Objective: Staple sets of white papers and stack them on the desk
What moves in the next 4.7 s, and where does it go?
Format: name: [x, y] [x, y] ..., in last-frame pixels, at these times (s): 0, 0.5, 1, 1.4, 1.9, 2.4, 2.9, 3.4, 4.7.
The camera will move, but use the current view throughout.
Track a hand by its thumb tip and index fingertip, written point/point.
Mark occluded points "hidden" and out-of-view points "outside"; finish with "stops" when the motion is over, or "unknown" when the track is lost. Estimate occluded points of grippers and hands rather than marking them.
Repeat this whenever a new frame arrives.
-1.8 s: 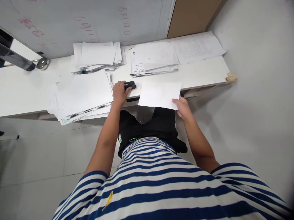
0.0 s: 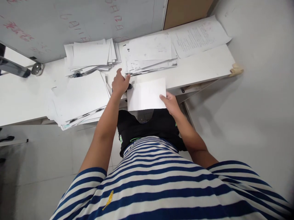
black stapler: [127, 87] [125, 89] [125, 88] [124, 89] [125, 89] [126, 89] [125, 88] [125, 88] [119, 90]
set of blank white papers: [147, 95] [154, 97] [162, 92] [143, 83] [91, 56] [89, 54] stops
set of white papers with printed text: hidden hidden hidden hidden [142, 52] [148, 51] [147, 43] hidden [149, 92]
left hand: [130, 73]/[124, 68] [120, 82]/[123, 87] [120, 82]/[122, 86] [121, 85]/[122, 86] [121, 83]/[123, 87] [120, 83]/[123, 87] [120, 82]/[122, 86] [119, 83]/[122, 85] [138, 93]/[138, 89]
right hand: [160, 95]/[158, 94] [170, 91]/[170, 92] [179, 92]/[178, 91] [161, 84]/[161, 85] [106, 49]/[112, 51] [145, 63]/[152, 53] [154, 49]/[154, 56] unknown

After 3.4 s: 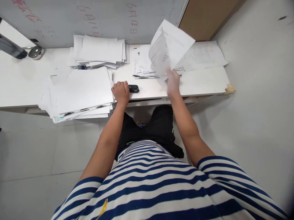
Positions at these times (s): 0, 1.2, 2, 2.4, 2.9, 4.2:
set of white papers with printed text: hidden [159, 96] [161, 83] [159, 75] [159, 76] [162, 96]
left hand: [126, 82]/[127, 85] [146, 95]/[145, 92] [149, 91]/[147, 85] [151, 83]/[148, 82] [146, 86]/[143, 86] [146, 95]/[142, 94]

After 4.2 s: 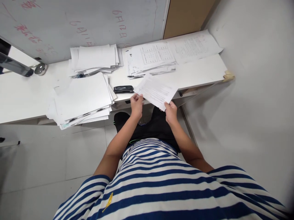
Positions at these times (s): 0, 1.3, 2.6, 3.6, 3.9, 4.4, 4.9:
black stapler: [124, 89] [126, 89] [129, 87] [133, 89] stops
set of white papers with printed text: [155, 92] [147, 100] [145, 99] [145, 100] [148, 100] [163, 101] [133, 72]
left hand: [141, 93]/[138, 93] [129, 92]/[129, 87] [129, 77]/[126, 87] [132, 82]/[131, 86] [127, 78]/[127, 86] [126, 79]/[128, 85] [130, 84]/[131, 85]

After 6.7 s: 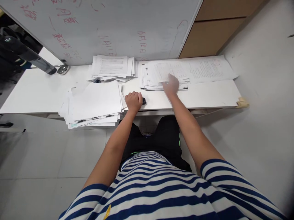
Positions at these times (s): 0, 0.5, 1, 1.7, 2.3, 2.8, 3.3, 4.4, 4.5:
black stapler: [143, 101] [144, 101] [143, 101] [134, 100] [134, 100] [134, 100] [134, 100] [138, 99] [138, 99]
set of blank white papers: [168, 73] [166, 72] [170, 74] [168, 109] [167, 99] [165, 94] [160, 95] [166, 114] [164, 113]
left hand: [139, 93]/[139, 98] [140, 93]/[140, 98] [140, 93]/[140, 98] [154, 100]/[155, 99] [160, 100]/[156, 96] [158, 95]/[157, 94] [156, 98]/[155, 99] [139, 100]/[138, 95] [139, 101]/[139, 96]
right hand: [165, 82]/[168, 74] [166, 77]/[166, 77] [181, 87]/[174, 90] [188, 106]/[183, 106] [179, 104]/[178, 102] [171, 101]/[171, 98] [168, 102]/[171, 97] [177, 119]/[177, 116] [175, 118]/[175, 115]

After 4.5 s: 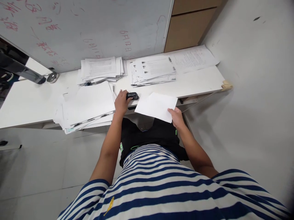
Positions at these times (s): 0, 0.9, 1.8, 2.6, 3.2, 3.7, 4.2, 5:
black stapler: [130, 96] [130, 97] [125, 96] [134, 98] [134, 96] [135, 99] [132, 97] [133, 97]
set of blank white papers: [157, 106] [150, 106] [152, 104] [155, 106] [165, 103] [135, 82] [102, 68] [102, 67]
left hand: [131, 98]/[130, 93] [135, 94]/[133, 91] [141, 89]/[141, 89] [131, 91]/[130, 98] [131, 91]/[131, 96] [132, 94]/[132, 94] [132, 92]/[132, 97] [131, 91]/[132, 96]
right hand: [167, 109]/[167, 106] [162, 106]/[162, 102] [163, 106]/[162, 103] [168, 106]/[167, 107] [180, 107]/[180, 106] [153, 85]/[153, 86] [111, 59]/[114, 64] [146, 76]/[151, 69]

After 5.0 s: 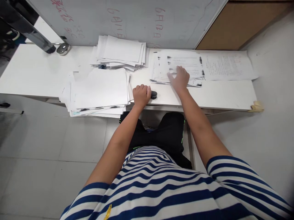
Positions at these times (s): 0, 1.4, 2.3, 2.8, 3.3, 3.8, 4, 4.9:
black stapler: [152, 95] [151, 95] [157, 102] [157, 102] [157, 102] [157, 102] [157, 102] [158, 97]
set of white papers with printed tables: [185, 64] [198, 42] [182, 90] [185, 86] [181, 87] [179, 85] [182, 86] [184, 110]
left hand: [149, 87]/[148, 92] [149, 86]/[148, 91] [172, 89]/[165, 84] [174, 88]/[172, 85] [172, 91]/[171, 88] [172, 93]/[171, 90] [174, 95]/[172, 92] [153, 96]/[151, 87]
right hand: [169, 72]/[176, 65] [201, 61]/[198, 57] [206, 93]/[199, 84] [198, 90]/[197, 88] [189, 92]/[186, 89] [182, 97]/[181, 95] [181, 98]/[182, 95] [192, 120]/[192, 117]

